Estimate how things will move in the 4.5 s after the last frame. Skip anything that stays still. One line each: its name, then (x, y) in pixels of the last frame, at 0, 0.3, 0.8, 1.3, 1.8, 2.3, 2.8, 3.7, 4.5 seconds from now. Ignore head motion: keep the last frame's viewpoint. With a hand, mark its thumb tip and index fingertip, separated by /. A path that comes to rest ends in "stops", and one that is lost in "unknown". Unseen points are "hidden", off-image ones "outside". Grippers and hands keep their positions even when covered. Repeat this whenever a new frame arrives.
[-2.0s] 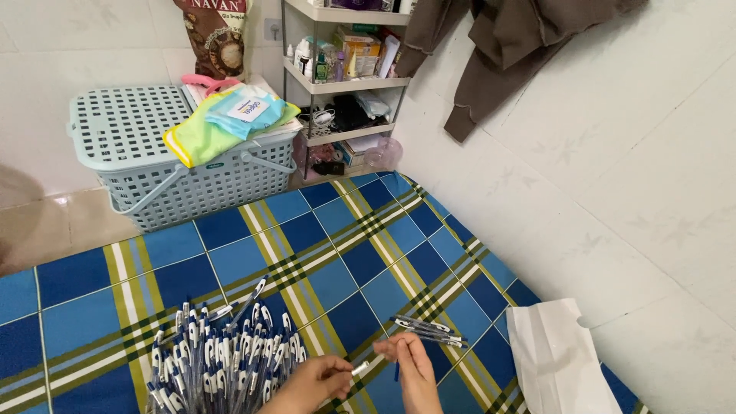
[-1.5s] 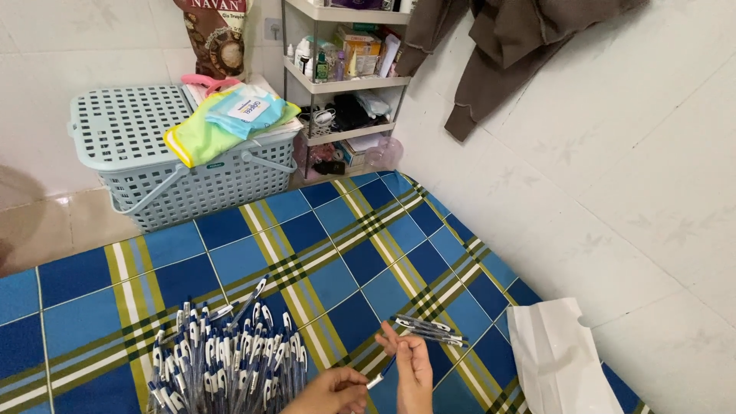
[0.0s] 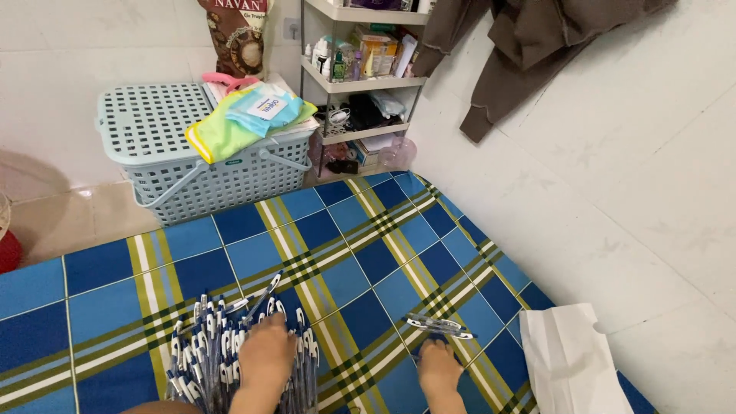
blue and white pen: (440, 342) (350, 364) (369, 358) (377, 361) (369, 364) (367, 339) (351, 340) (387, 363) (374, 342)
thin blue pen refill: hidden hidden hidden hidden (398, 348) (378, 349) (391, 346) (461, 353) (395, 352)
left hand: (296, 339)/(283, 328) (348, 341)/(360, 364) (368, 363)/(374, 355) (367, 363)/(374, 372) (356, 367)/(360, 368) (330, 345)/(344, 332) (336, 343)/(338, 346) (380, 369)/(375, 366) (372, 361)/(372, 353)
right hand: (423, 364)/(423, 360) (362, 368)/(357, 372) (383, 341)/(380, 344) (405, 333)/(390, 332) (433, 329)/(418, 327) (390, 339)/(375, 349) (412, 339)/(399, 342) (484, 342)/(471, 340) (424, 333)/(408, 342)

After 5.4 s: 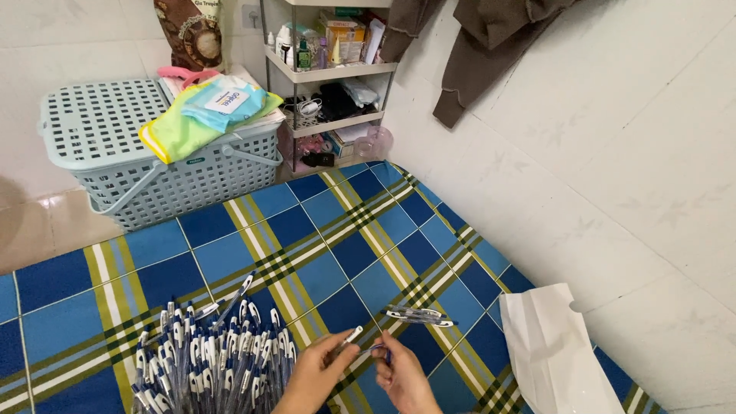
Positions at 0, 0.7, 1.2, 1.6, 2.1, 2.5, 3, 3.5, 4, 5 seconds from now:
blue and white pen: (347, 340) (352, 349) (360, 354) (360, 352) (360, 358) (361, 368) (354, 372) (224, 323) hidden hidden
blue and white pen: (421, 320) (421, 320) (421, 320) (421, 320) (421, 320) (421, 320) (421, 320) (417, 320) (356, 350) (346, 349)
left hand: (354, 345)/(355, 327) (351, 354)/(356, 338) (358, 359)/(365, 344) (360, 356)/(365, 346) (357, 363)/(364, 350) (359, 372)/(364, 376) (349, 379)/(347, 387) (224, 345)/(229, 332) (340, 374)/(354, 336) (342, 354)/(343, 359)
right hand: (388, 332)/(375, 341) (407, 319)/(390, 330) (399, 320)/(388, 322) (395, 321)/(382, 323) (377, 335)/(384, 362) (370, 357)/(372, 358) (362, 334)/(365, 346) (395, 336)/(394, 321) (358, 358)/(363, 354) (410, 314)/(401, 306)

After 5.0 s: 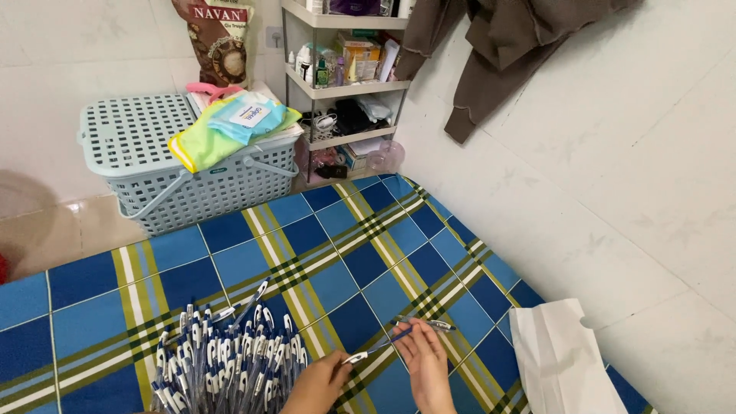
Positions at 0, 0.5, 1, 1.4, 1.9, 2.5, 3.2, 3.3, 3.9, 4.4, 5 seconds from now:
blue and white pen: (354, 359) (346, 364) (353, 345) (338, 332) (320, 338) (340, 358) (348, 362) (347, 361) (350, 364) (351, 366) (304, 348)
thin blue pen refill: (385, 344) (391, 341) (375, 339) (364, 338) (388, 342) (380, 345) (367, 353) hidden hidden hidden hidden
left hand: (349, 365)/(350, 370) (345, 370)/(345, 369) (332, 348)/(346, 338) (325, 332)/(333, 328) (317, 337)/(327, 330) (330, 365)/(339, 353) (336, 367)/(347, 364) (336, 365)/(346, 360) (339, 369)/(351, 366) (342, 372)/(349, 364) (292, 364)/(298, 361)
right hand: (418, 327)/(409, 319) (414, 326)/(409, 319) (374, 337)/(358, 349) (387, 340)/(377, 336) (401, 342)/(388, 341) (418, 331)/(402, 333) (380, 337)/(366, 337) (395, 341)/(374, 334) (386, 339)/(372, 339) (375, 349)/(365, 352) (400, 328)/(399, 326)

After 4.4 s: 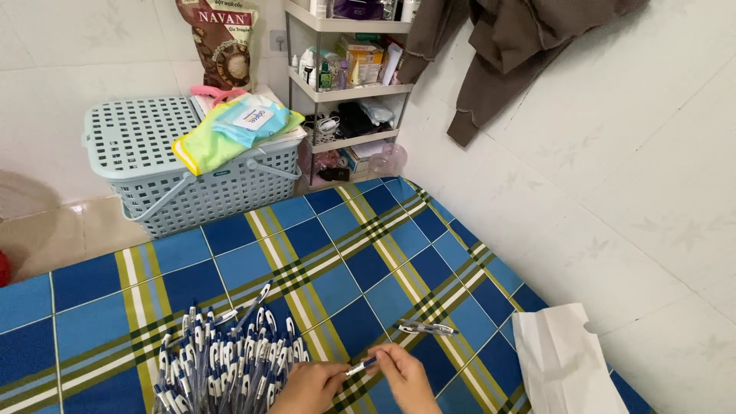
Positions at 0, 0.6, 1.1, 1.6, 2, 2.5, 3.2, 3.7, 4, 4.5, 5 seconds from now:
blue and white pen: (354, 369) (308, 351) (255, 329) hidden hidden hidden hidden hidden hidden hidden hidden
blue and white pen: (422, 330) (422, 330) (423, 328) (368, 363) (357, 371) (350, 368) (339, 335) (322, 348) (323, 357) (339, 371) (342, 371)
thin blue pen refill: hidden hidden hidden hidden hidden (389, 351) (364, 342) (372, 353) (368, 357) (374, 355) (369, 360)
left hand: (344, 375)/(352, 367) (295, 366)/(301, 363) (253, 359)/(259, 340) (358, 381)/(353, 348) (357, 381)/(364, 366) (352, 374)/(355, 371) (328, 339)/(336, 331) (322, 344)/(330, 341) (324, 346)/(333, 351) (341, 376)/(344, 368) (344, 376)/(348, 373)
right hand: (378, 352)/(368, 355) (402, 331)/(401, 328) (415, 356)/(414, 326) (374, 358)/(372, 347) (370, 349)/(367, 355) (412, 342)/(397, 338) (385, 345)/(377, 342) (396, 344)/(382, 348) (396, 341)/(383, 348) (403, 336)/(388, 345) (391, 346)/(379, 349)

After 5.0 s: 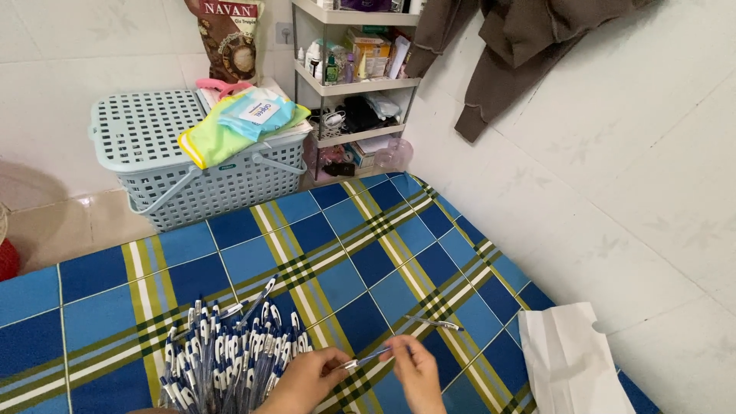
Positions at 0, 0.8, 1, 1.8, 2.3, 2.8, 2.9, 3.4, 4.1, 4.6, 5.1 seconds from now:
blue and white pen: (346, 366) (358, 372) (359, 371) (291, 330) hidden hidden hidden hidden hidden hidden hidden
blue and white pen: (436, 322) (436, 322) (436, 322) (436, 322) (435, 327) (358, 370) (360, 362) (366, 361) (362, 340) (328, 334) (350, 358)
left hand: (348, 370)/(352, 368) (356, 379)/(360, 373) (357, 376)/(362, 370) (273, 359)/(288, 349) (293, 357)/(306, 344) (352, 374)/(367, 352) (353, 371)/(364, 354) (363, 368)/(361, 379) (340, 344)/(346, 336) (327, 341)/(333, 341) (341, 364)/(354, 366)
right hand: (395, 341)/(383, 344) (385, 344)/(372, 346) (384, 343)/(372, 347) (427, 338)/(429, 313) (434, 345)/(433, 337) (362, 372)/(356, 364) (367, 360)/(367, 358) (412, 328)/(399, 325) (381, 338)/(364, 345) (411, 334)/(396, 332) (418, 328)/(399, 334)

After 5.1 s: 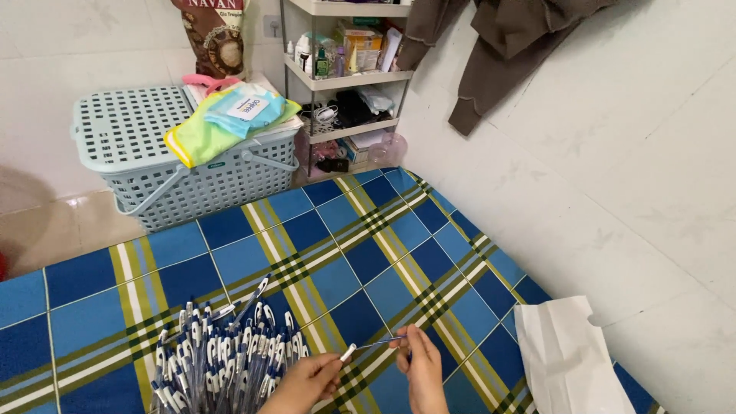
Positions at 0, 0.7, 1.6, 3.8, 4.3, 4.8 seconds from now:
blue and white pen: (344, 358) (348, 363) (359, 369) hidden hidden hidden
pile of blue and white pens: (228, 360) (228, 360) (228, 360) (225, 333) (227, 314) (228, 297)
left hand: (337, 362)/(350, 364) (343, 368)/(346, 360) (351, 378)/(356, 374) outside/(201, 379) unknown
right hand: (414, 325)/(395, 331) (415, 326)/(400, 336) (387, 340)/(372, 339) unknown

